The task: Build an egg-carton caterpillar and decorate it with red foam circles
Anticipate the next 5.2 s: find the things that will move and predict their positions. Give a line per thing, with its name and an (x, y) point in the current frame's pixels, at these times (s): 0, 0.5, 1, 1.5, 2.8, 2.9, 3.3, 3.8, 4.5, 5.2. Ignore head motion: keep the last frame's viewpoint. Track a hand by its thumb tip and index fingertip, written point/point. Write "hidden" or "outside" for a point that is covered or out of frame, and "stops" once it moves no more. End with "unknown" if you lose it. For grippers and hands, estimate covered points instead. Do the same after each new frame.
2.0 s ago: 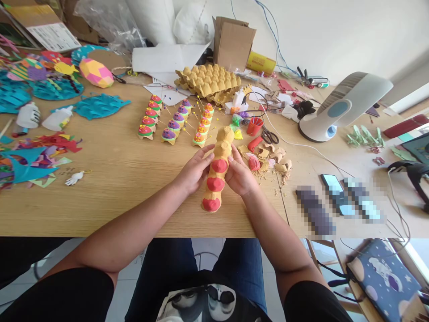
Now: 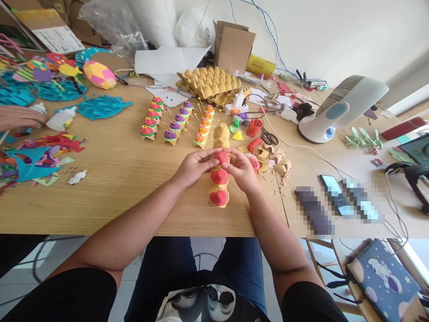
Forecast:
left hand: (219, 161)/(221, 150) (218, 161)/(220, 149) (220, 163)/(221, 149) (217, 161)/(220, 150) (217, 157)/(214, 156) (217, 158)/(211, 156) (216, 157)/(210, 155) (217, 155)/(206, 156) (220, 159)/(213, 160) (221, 160)/(212, 158)
right hand: (221, 164)/(223, 152) (225, 162)/(225, 153) (222, 162)/(223, 152) (226, 163)/(225, 154) (226, 160)/(227, 157) (227, 160)/(229, 157) (227, 161)/(229, 159) (224, 161)/(230, 159) (227, 162)/(233, 161) (228, 158)/(233, 157)

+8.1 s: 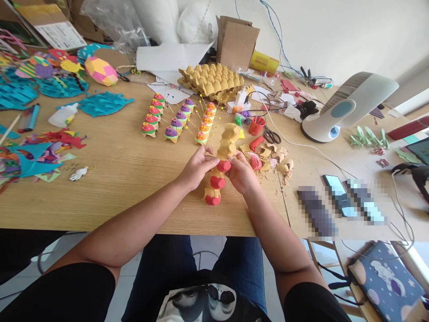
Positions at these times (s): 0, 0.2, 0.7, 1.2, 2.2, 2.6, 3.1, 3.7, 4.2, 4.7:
right hand: (228, 157)/(234, 155) (228, 157)/(234, 156) (233, 154)/(236, 154) (232, 157)/(237, 152) (232, 157)/(234, 151) (231, 160)/(236, 151) (233, 159)/(236, 151) (233, 158)/(234, 150) (232, 159)/(233, 150) (229, 160)/(231, 147)

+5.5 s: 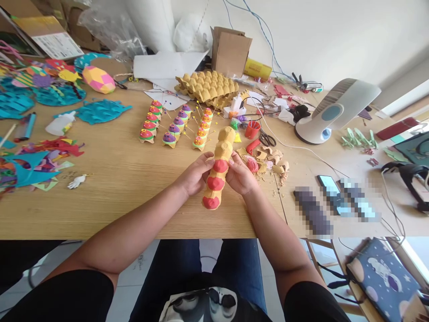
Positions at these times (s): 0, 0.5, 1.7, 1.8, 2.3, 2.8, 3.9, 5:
left hand: (216, 161)/(212, 156) (213, 157)/(211, 155) (218, 162)/(205, 155) (217, 162)/(205, 154) (218, 162)/(206, 155) (220, 171)/(206, 156) (217, 159)/(208, 155) (219, 163)/(214, 159)
right hand: (229, 160)/(229, 153) (228, 161)/(222, 162) (222, 163)/(223, 166) (223, 163)/(222, 166) (223, 162)/(223, 168) (220, 165)/(225, 173) (223, 161)/(220, 165) (223, 159)/(215, 162)

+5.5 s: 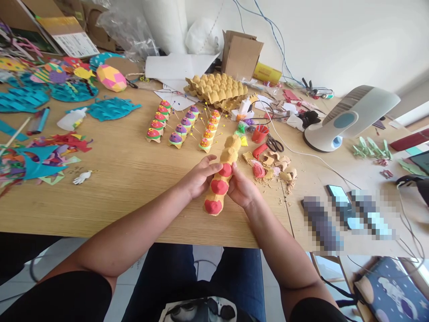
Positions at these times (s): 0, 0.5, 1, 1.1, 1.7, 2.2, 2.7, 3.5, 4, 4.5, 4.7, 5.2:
left hand: (223, 164)/(216, 158) (223, 166)/(219, 158) (226, 167)/(215, 157) (225, 168)/(214, 157) (226, 168)/(214, 157) (222, 165)/(215, 156) (219, 159)/(220, 156) (226, 167)/(218, 151) (225, 166)/(215, 153) (226, 168)/(215, 153) (225, 169)/(215, 153) (224, 173)/(214, 156)
right hand: (231, 160)/(222, 164) (227, 166)/(222, 170) (226, 166)/(223, 168) (225, 167)/(222, 169) (226, 166)/(221, 168) (225, 169)/(220, 169) (227, 166)/(221, 168) (233, 158)/(223, 164) (226, 169)/(231, 179) (230, 166)/(231, 176) (232, 163)/(232, 175) (226, 167)/(232, 179)

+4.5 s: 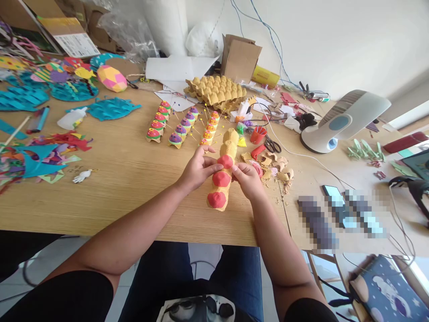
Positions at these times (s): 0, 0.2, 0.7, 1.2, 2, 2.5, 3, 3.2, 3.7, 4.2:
thin blue craft stick: hidden hidden hidden hidden hidden hidden hidden (265, 126) (258, 143) (238, 167)
left hand: (225, 167)/(214, 153) (224, 169)/(214, 153) (223, 172)/(213, 156) (221, 160)/(211, 155) (219, 160)/(226, 164) (223, 164)/(225, 168) (223, 163)/(225, 168) (223, 163)/(225, 168) (222, 163)/(224, 168) (220, 157)/(224, 164)
right hand: (229, 165)/(230, 176) (231, 163)/(231, 175) (225, 166)/(231, 179) (232, 163)/(231, 175) (237, 157)/(233, 170) (272, 141)/(270, 141) (264, 128)/(265, 130) (272, 122)/(272, 127) (273, 133)/(274, 138) (248, 158)/(250, 162)

